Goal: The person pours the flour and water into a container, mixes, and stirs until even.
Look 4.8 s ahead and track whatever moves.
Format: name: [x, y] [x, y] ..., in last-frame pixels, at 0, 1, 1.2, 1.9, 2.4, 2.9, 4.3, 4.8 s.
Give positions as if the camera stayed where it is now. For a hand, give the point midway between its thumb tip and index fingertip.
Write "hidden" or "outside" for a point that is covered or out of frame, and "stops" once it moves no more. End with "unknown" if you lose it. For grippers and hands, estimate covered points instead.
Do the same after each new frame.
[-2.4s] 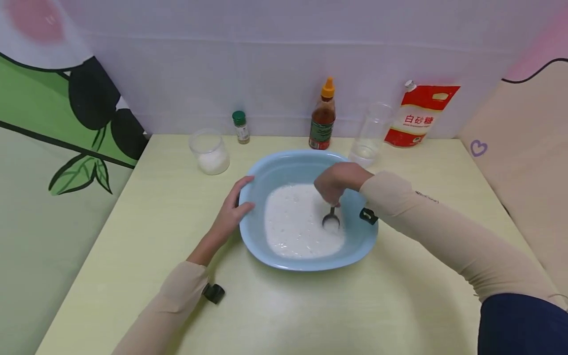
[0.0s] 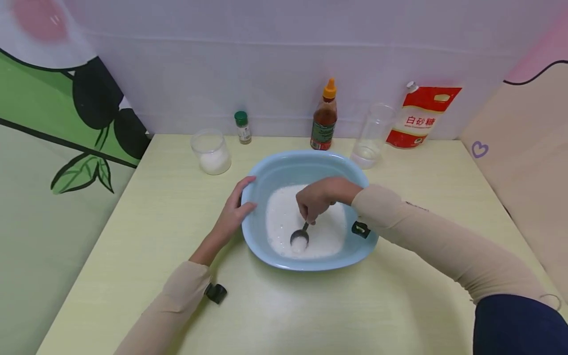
metal spoon: [301, 233] [309, 235] [310, 236] [308, 183] [314, 239] [282, 195] [309, 181] [323, 234]

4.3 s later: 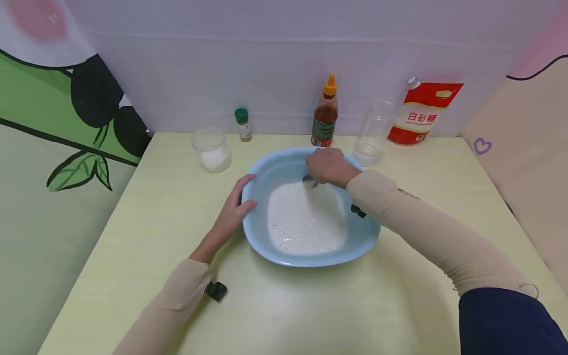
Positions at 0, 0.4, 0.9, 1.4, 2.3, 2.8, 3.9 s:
metal spoon: [309, 178] [323, 232] [282, 192] [339, 211] [293, 183] [337, 218] [341, 212]
right hand: [310, 176] [319, 215] [287, 189] [322, 197] [290, 179] [322, 206] [322, 199]

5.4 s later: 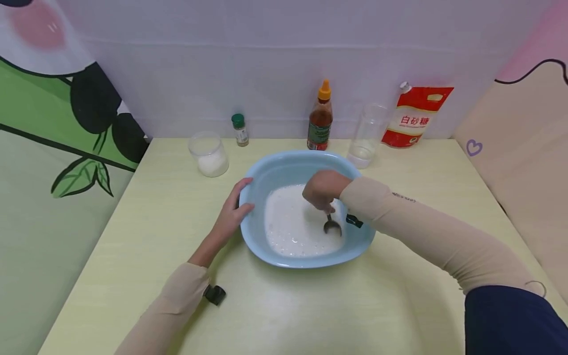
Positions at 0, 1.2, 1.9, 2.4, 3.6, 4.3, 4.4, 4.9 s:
metal spoon: [331, 223] [336, 219] [283, 187] [336, 213] [334, 215] [276, 200] [286, 186] [333, 221]
right hand: [316, 210] [319, 211] [286, 186] [320, 199] [315, 204] [280, 194] [287, 182] [316, 212]

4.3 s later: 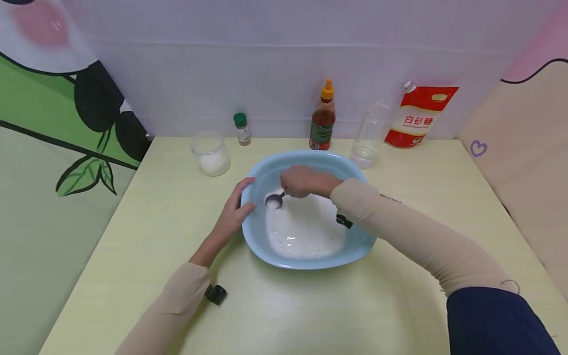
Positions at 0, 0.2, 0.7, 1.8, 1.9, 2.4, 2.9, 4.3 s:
metal spoon: [278, 199] [288, 186] [335, 221] [338, 213] [320, 232] [278, 202] [337, 198] [336, 217]
right hand: [282, 193] [289, 182] [317, 212] [323, 200] [319, 217] [282, 197] [321, 189] [320, 209]

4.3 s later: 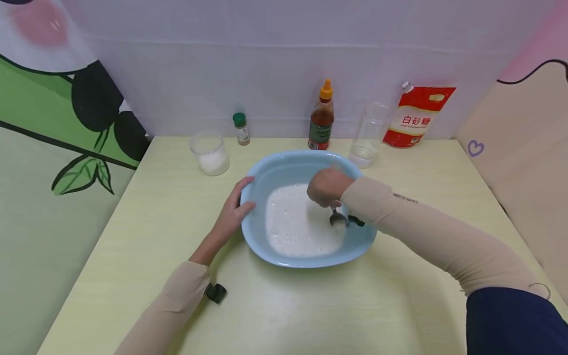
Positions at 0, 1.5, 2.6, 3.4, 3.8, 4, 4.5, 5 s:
metal spoon: [336, 216] hidden [328, 227] [298, 184] [300, 219] [301, 237] [292, 185] [312, 213]

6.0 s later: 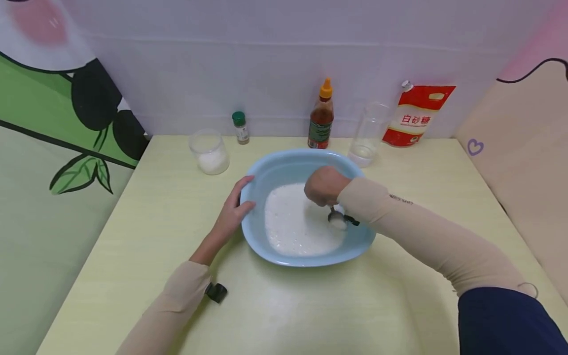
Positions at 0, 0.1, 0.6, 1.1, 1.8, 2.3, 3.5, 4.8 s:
metal spoon: [335, 214] [314, 233] [285, 184] [332, 222] [292, 187] hidden [330, 224] [335, 223]
right hand: [318, 200] [311, 216] [285, 183] [318, 208] [295, 184] unknown

